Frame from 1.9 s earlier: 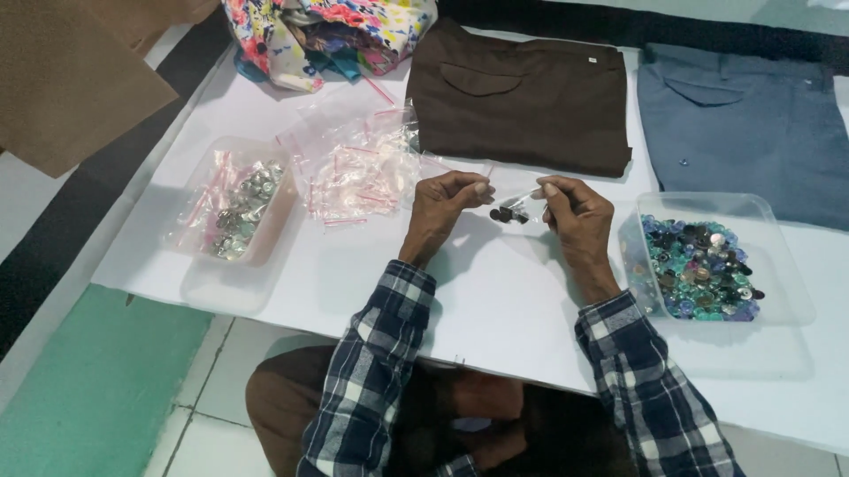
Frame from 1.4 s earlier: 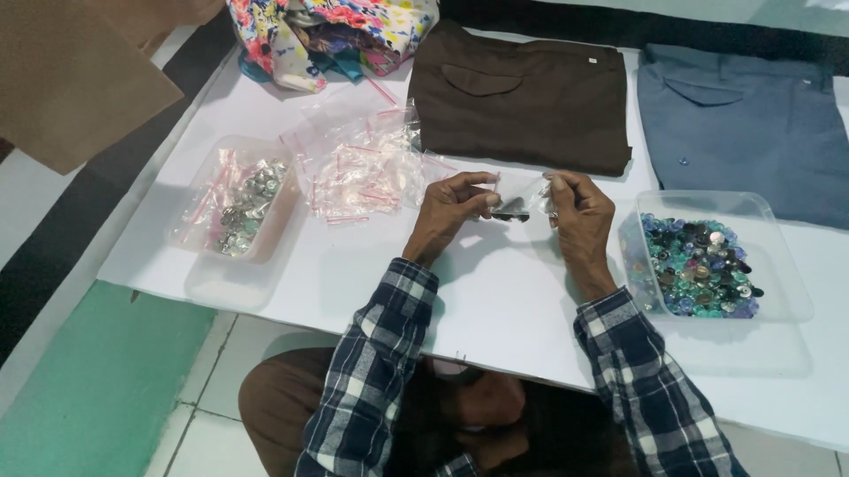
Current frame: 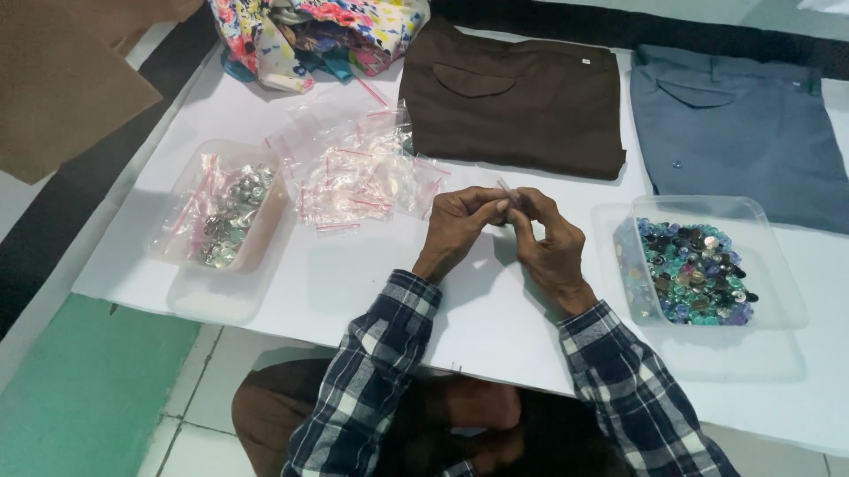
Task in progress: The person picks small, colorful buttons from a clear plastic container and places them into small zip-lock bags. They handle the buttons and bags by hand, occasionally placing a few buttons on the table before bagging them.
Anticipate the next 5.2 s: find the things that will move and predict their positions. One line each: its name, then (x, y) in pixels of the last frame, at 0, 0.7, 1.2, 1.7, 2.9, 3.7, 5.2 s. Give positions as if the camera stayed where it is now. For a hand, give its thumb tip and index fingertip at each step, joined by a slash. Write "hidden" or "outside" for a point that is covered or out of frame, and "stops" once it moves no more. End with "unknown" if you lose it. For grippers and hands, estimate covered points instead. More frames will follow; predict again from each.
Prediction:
small clear zip-lock bag: (508, 199) (507, 192) (502, 183) (510, 188) (501, 183) (512, 209) (506, 195)
left hand: (511, 201)/(510, 189) (513, 207)/(515, 205) (504, 201)/(506, 193) (509, 208)/(515, 189) (518, 210)/(515, 193) (517, 234)/(493, 158) (495, 204)/(497, 186)
right hand: (513, 211)/(518, 187) (535, 201)/(533, 195) (518, 206)/(519, 182) (528, 201)/(525, 177) (524, 196)/(521, 191) (530, 206)/(524, 198) (506, 207)/(503, 195)

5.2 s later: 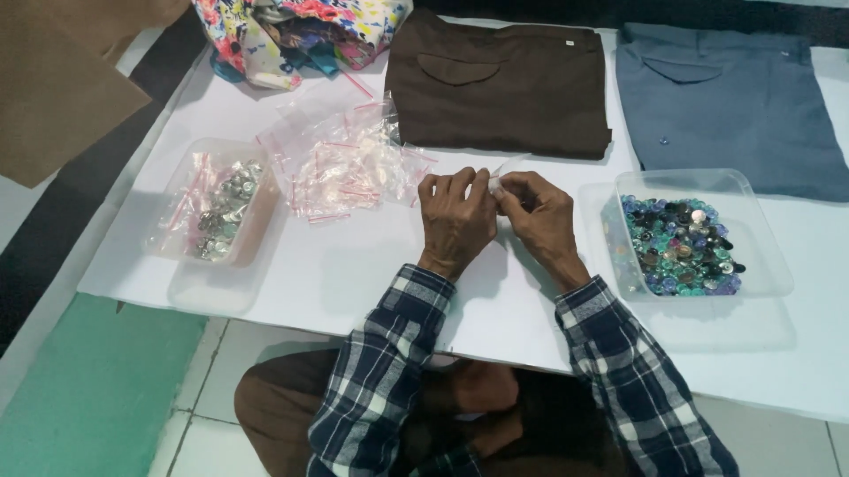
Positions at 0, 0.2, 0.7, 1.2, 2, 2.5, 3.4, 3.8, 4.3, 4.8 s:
small clear zip-lock bag: (499, 180) (495, 180) (485, 169) (486, 167) (489, 191) (478, 182) (477, 196) (480, 195) (464, 196) (482, 196)
left hand: (489, 190)/(490, 172) (489, 188)/(485, 173) (482, 181)/(481, 170) (493, 184)/(482, 171) (477, 191)/(486, 172) (459, 182)/(474, 166) (474, 188)/(486, 174) (468, 186)/(479, 167) (455, 188)/(466, 172) (474, 187)/(486, 174)
right hand: (500, 192)/(496, 180) (497, 188)/(514, 176) (496, 193)/(474, 181) (496, 196)/(489, 196) (504, 205)/(499, 197) (508, 201)/(507, 189) (496, 197)/(488, 195) (499, 175)/(494, 165) (508, 214)/(503, 192) (521, 194)/(519, 181)

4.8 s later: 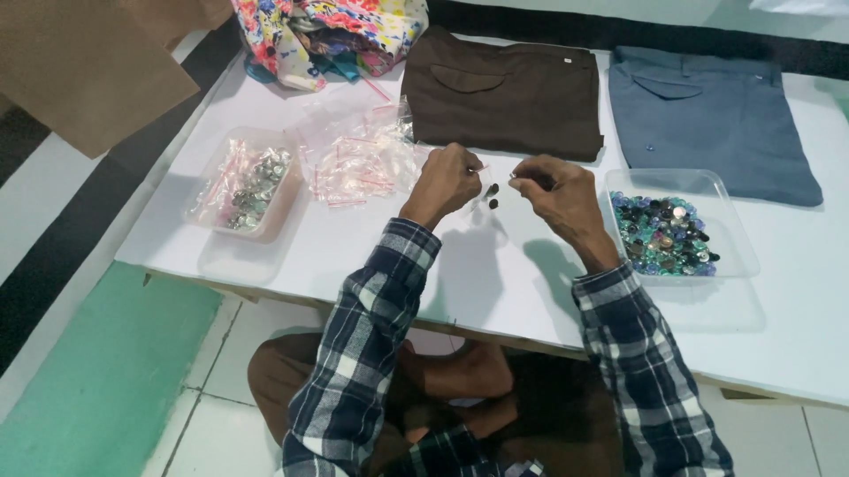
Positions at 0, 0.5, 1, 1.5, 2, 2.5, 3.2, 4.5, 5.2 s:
small clear zip-lock bag: (480, 186) (482, 186) (460, 193) (469, 196) (460, 189) (475, 191) (484, 197) (483, 194) (486, 180)
small bunch of dark buttons: (492, 196) (492, 196) (491, 201) hidden hidden hidden (482, 213) (481, 204) (483, 195)
left hand: (473, 177)/(485, 167) (469, 176)/(481, 176) (452, 178)/(460, 164) (463, 178)/(473, 175) (449, 175)/(460, 163) (463, 173)/(472, 169) (475, 179)/(486, 173) (475, 177)/(489, 174) (492, 170)/(494, 156)
right hand: (514, 182)/(513, 171) (501, 170)/(491, 155) (503, 198)/(489, 189) (482, 181)/(472, 167) (489, 206)/(485, 195) (504, 200)/(502, 192) (491, 178)/(485, 167) (504, 184)/(489, 179) (494, 167)/(499, 146)

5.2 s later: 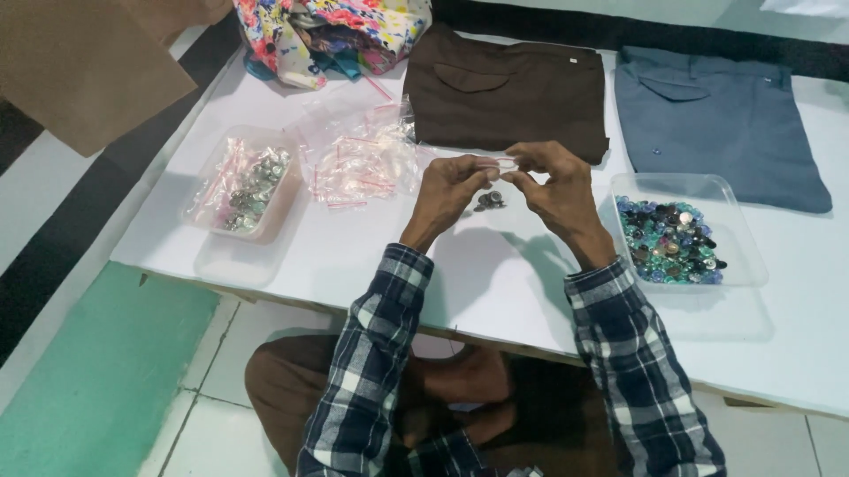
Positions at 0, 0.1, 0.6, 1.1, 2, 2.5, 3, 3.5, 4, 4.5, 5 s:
small clear zip-lock bag: (494, 186) (494, 182) (492, 185) (495, 180) (479, 168) (479, 167) (459, 183) (247, 180) (244, 198) (259, 205) hidden
small bunch of dark buttons: (491, 201) (491, 198) (491, 195) (495, 191) (483, 185) (488, 185) (473, 197) (271, 186) (250, 203) hidden hidden
left hand: (500, 176)/(502, 161) (493, 172)/(502, 160) (512, 170)/(511, 158) (517, 173)/(515, 157) (490, 151)/(487, 147) (472, 148)/(471, 144) (451, 171)/(447, 162) (232, 167)/(215, 154) (241, 182)/(224, 161) (253, 192)/(250, 182) (290, 184)/(287, 180)
right hand: (502, 173)/(508, 152) (505, 170)/(522, 127) (505, 165)/(503, 161) (511, 161)/(509, 161) (493, 180)/(494, 170) (496, 180)/(494, 184) (481, 190)/(481, 192) (273, 175)/(281, 176) (250, 211)/(240, 192) (260, 220)/(254, 203) (351, 231)/(350, 214)

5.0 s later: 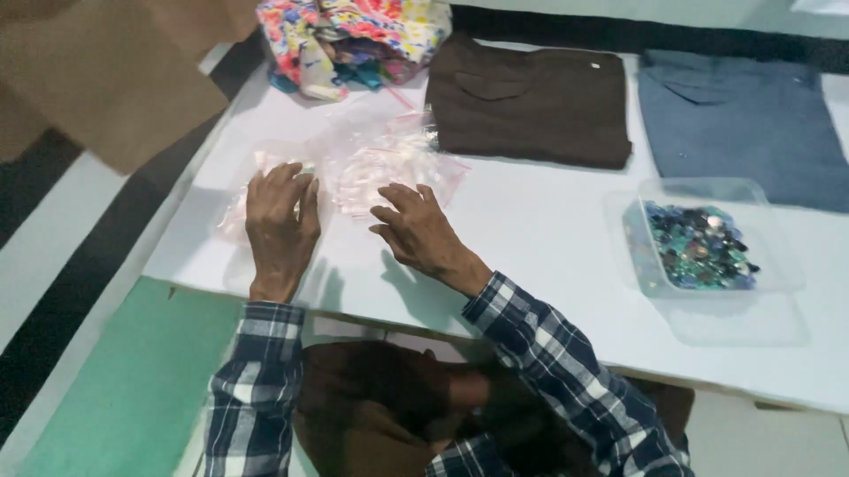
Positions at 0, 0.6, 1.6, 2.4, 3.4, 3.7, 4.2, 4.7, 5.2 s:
round dark button: hidden hidden hidden hidden (657, 199) (529, 201) (532, 209) stops
round dark button: hidden hidden hidden hidden (659, 202) (548, 204) (538, 212) stops
left hand: (316, 184)/(313, 180) (645, 226)/(650, 215) (690, 224)/(696, 208) (676, 218)/(688, 209) (653, 205)/(665, 192) (527, 201)/(531, 195) (525, 209)/(534, 202) stops
right hand: (374, 229)/(373, 212) (697, 209)/(695, 199) (716, 211)/(707, 204) (698, 259)/(688, 250) (671, 201)/(669, 197) (559, 206)/(557, 200) (546, 213)/(545, 211) stops

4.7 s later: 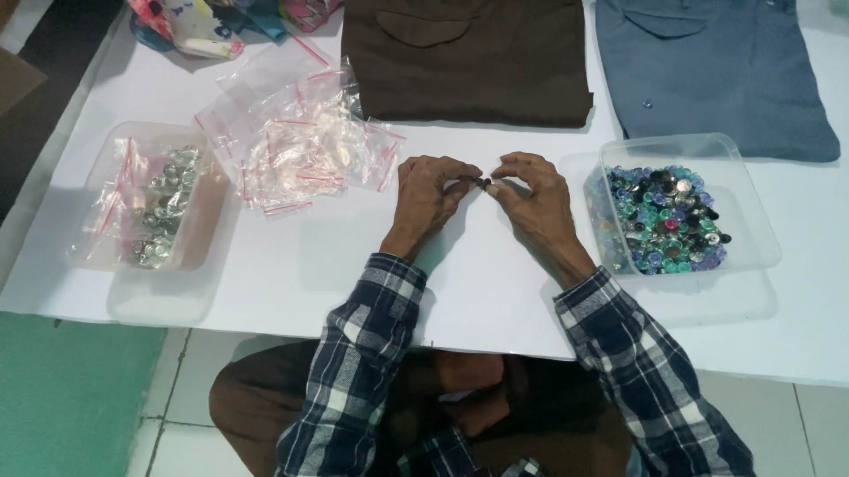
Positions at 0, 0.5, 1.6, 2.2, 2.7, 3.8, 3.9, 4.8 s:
left hand: (466, 182)/(479, 172) (469, 183)/(479, 170) (477, 175)/(467, 153) (640, 183)/(654, 188) (641, 179)/(657, 178) (659, 193)/(683, 170) (653, 192)/(678, 176) (660, 175)/(672, 163)
right hand: (493, 185)/(492, 176) (494, 186)/(493, 177) (501, 203)/(511, 169) (702, 204)/(679, 191) (670, 212)/(659, 201) (684, 201)/(674, 194) (677, 206)/(671, 199) (680, 187)/(678, 181)

